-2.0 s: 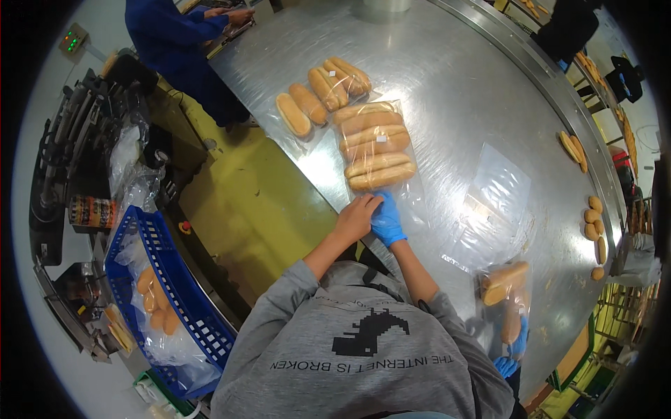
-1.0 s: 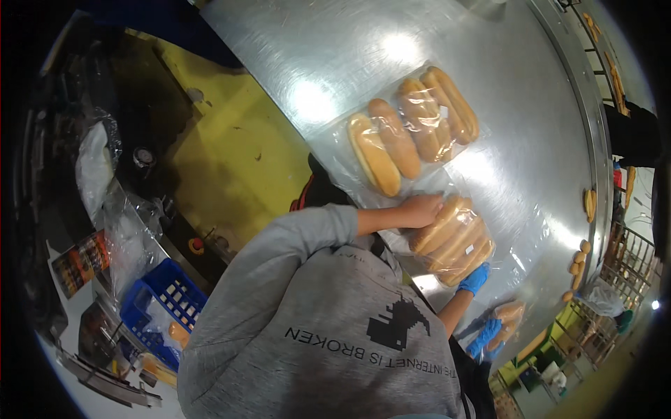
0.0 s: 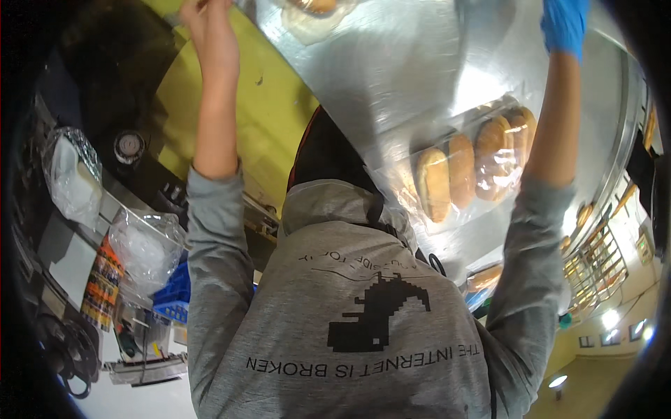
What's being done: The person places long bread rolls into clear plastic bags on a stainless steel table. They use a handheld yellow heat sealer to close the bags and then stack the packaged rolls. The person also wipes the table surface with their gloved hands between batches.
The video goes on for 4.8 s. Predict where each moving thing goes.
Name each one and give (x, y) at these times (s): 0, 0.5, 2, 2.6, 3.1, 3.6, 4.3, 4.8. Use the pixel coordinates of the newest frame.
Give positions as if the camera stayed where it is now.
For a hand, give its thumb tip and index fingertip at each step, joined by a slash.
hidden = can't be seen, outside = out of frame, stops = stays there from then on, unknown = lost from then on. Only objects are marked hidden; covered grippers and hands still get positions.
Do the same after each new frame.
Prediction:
clear bag of long bread rolls: (474, 164) (467, 149) (493, 145) (459, 156) (452, 193) (454, 195) (444, 212) (454, 224)
small thin knife: hidden hidden hidden hidden (473, 296) (473, 296) (475, 285) (477, 278)
left hand: outside (397, 178)/(391, 154) (444, 174)/(447, 158) (410, 243)/(410, 229) (477, 212)/(479, 206) (487, 206)/(490, 202) (489, 204)/(492, 198) (492, 213)/(492, 210)

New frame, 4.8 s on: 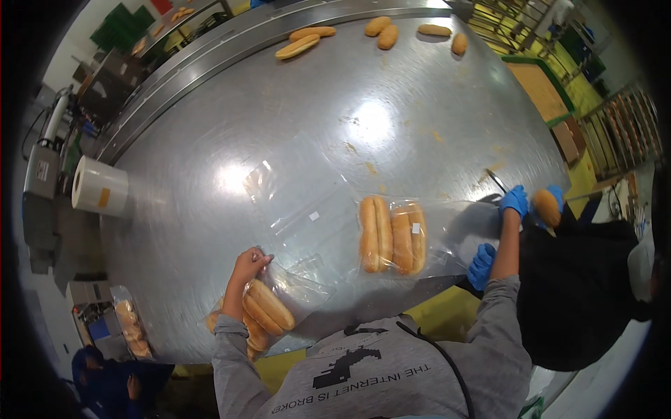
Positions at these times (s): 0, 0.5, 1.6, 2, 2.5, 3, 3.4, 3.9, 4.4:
clear bag of long bread rolls: (257, 316) (257, 313) (258, 310) (260, 310) (261, 310) (263, 310) (245, 309) (252, 312) (254, 315)
small thin knife: (497, 181) (511, 145) (262, 250) (260, 253) (260, 253) (384, 379) (313, 265) (325, 73) (360, 290)
left hand: (269, 258)/(262, 261) (262, 249)/(261, 250) (267, 241)/(265, 241) (267, 241)/(264, 238) (265, 241)/(264, 240) (266, 240)/(264, 238) (314, 292)/(287, 263) (320, 310)/(293, 278) (287, 279)/(281, 257)
right hand: (507, 196)/(514, 192) (509, 168)/(508, 165) (293, 278)/(280, 250) (292, 280)/(278, 253) (289, 275)/(276, 250) (391, 394)/(389, 374) (322, 285)/(333, 271) (325, 99)/(337, 98) (361, 304)/(365, 305)

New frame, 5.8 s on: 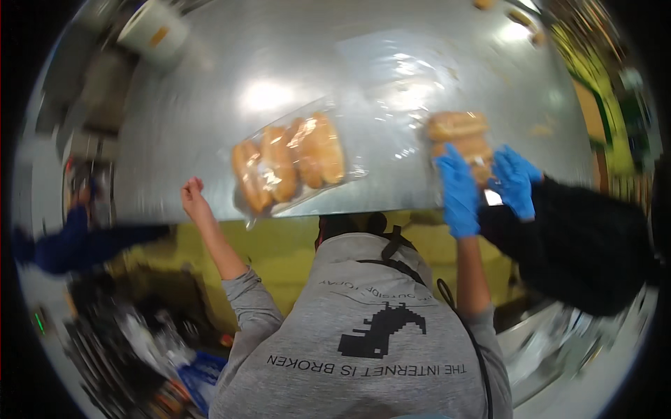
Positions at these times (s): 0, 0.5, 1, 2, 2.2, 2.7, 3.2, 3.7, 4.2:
clear bag of long bread rolls: (288, 162) (293, 161) (166, 189) (124, 187) stops
clear bag of long bread rolls: (461, 145) (461, 145) (461, 145) (461, 145) (461, 145) (337, 139) (331, 151) (247, 162) (159, 191)
left hand: (193, 181)/(196, 179) (255, 199)/(255, 197) (168, 219)/(170, 222) (264, 275)/(269, 278) (223, 260)/(226, 261) (277, 120)/(272, 107) (330, 115)/(321, 107) (226, 168)/(206, 167) (152, 202)/(147, 222)
right hand: (446, 171)/(450, 154) (333, 111)/(335, 114) (155, 147)/(167, 149) (214, 197)/(220, 184) (236, 203)/(241, 191) (358, 182)/(352, 194) (361, 173)/(352, 178) (263, 124)/(274, 134) (153, 160)/(163, 159)

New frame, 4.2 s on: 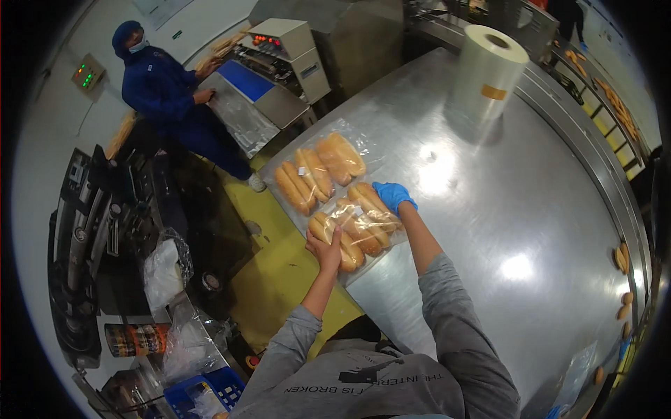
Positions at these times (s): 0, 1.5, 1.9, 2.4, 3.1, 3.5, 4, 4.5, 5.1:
left hand: (340, 230)/(308, 229) (458, 330)/(465, 310) (502, 321)/(507, 291) unknown
right hand: (375, 188)/(378, 192) (509, 328)/(527, 323) (534, 389)/(547, 396) (513, 414)/outside (558, 370)/(563, 388) (552, 371)/(559, 390) (578, 326)/(592, 331) (567, 347)/(582, 355) (513, 265)/(524, 247)

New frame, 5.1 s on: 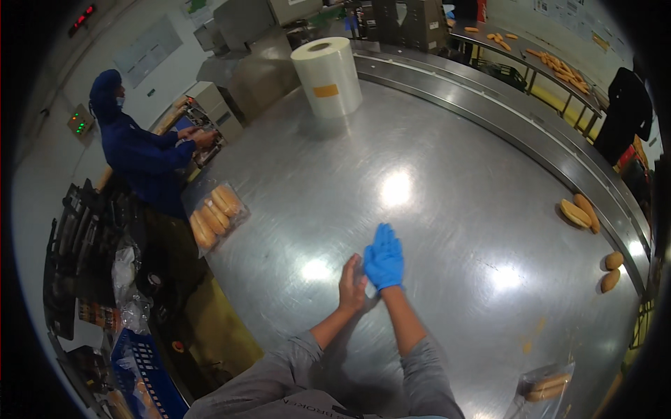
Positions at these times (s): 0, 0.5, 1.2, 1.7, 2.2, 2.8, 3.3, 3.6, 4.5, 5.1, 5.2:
pair of loose long bread rolls: (580, 213) (580, 213) (580, 213) (580, 213) (580, 213) (580, 213) (580, 213) (580, 213) (592, 237) (567, 405) (567, 408)
small pile of bread crumbs: (533, 337) (533, 337) (533, 337) (533, 337) (533, 337) (533, 337) (542, 328) (560, 317) stops
left hand: (365, 276)/(355, 256) (367, 275)/(359, 257) (372, 273)/(368, 256) (384, 274)/(373, 256) (383, 272)/(371, 255) (389, 267)/(381, 252) (384, 266)/(374, 250) (373, 272)/(367, 255) (367, 276)/(361, 263) (376, 268)/(369, 256) (376, 268)/(369, 256)
right hand: (373, 248)/(386, 228) (507, 263)/(526, 261) (398, 251)/(417, 235) (505, 190)/(521, 187) (563, 283)/(573, 292) (413, 397)/outside (526, 320)/(547, 349) (557, 261)/(584, 256) (592, 254)/(598, 258) (574, 403)/(578, 408) (579, 390)/(589, 398)

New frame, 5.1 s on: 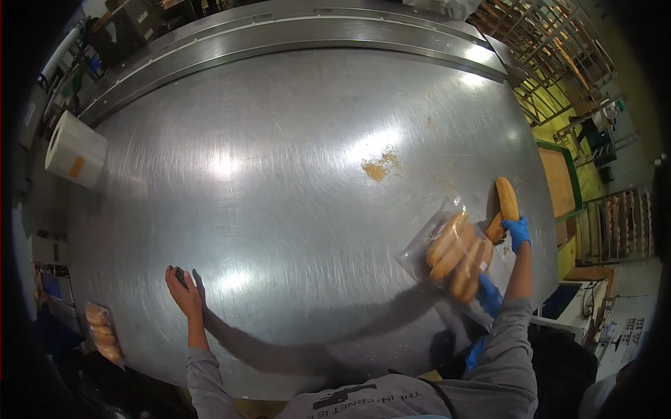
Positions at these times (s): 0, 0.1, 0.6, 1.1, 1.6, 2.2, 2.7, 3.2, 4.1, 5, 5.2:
clear bag of long bread rolls: (104, 333) (104, 333) (104, 333) (104, 333) (104, 333) (104, 333) (104, 333) (104, 333) (104, 333) (115, 225) (118, 203)
small pile of bread crumbs: (380, 166) (380, 166) (408, 164) (430, 163) (446, 163) hidden hidden (330, 332) stops
left hand: (184, 273)/(175, 268) (184, 273)/(174, 268) (183, 273)/(174, 268) (181, 277)/(173, 272) (185, 275)/(175, 270) (190, 272)/(177, 267) (196, 262)/(182, 259) (301, 282)/(297, 261) (133, 360)/(129, 356) (113, 233)/(113, 223) (112, 214)/(115, 204)
right hand: (507, 210)/(519, 209) (496, 200)/(520, 197) (347, 161)/(380, 140) (419, 119)/(432, 109) (461, 158)/(462, 156) (359, 174)/(357, 160) (332, 273)/(332, 260) (380, 355)/(395, 351) (180, 309)/(182, 295) (128, 211)/(141, 197) (133, 191)/(148, 179)

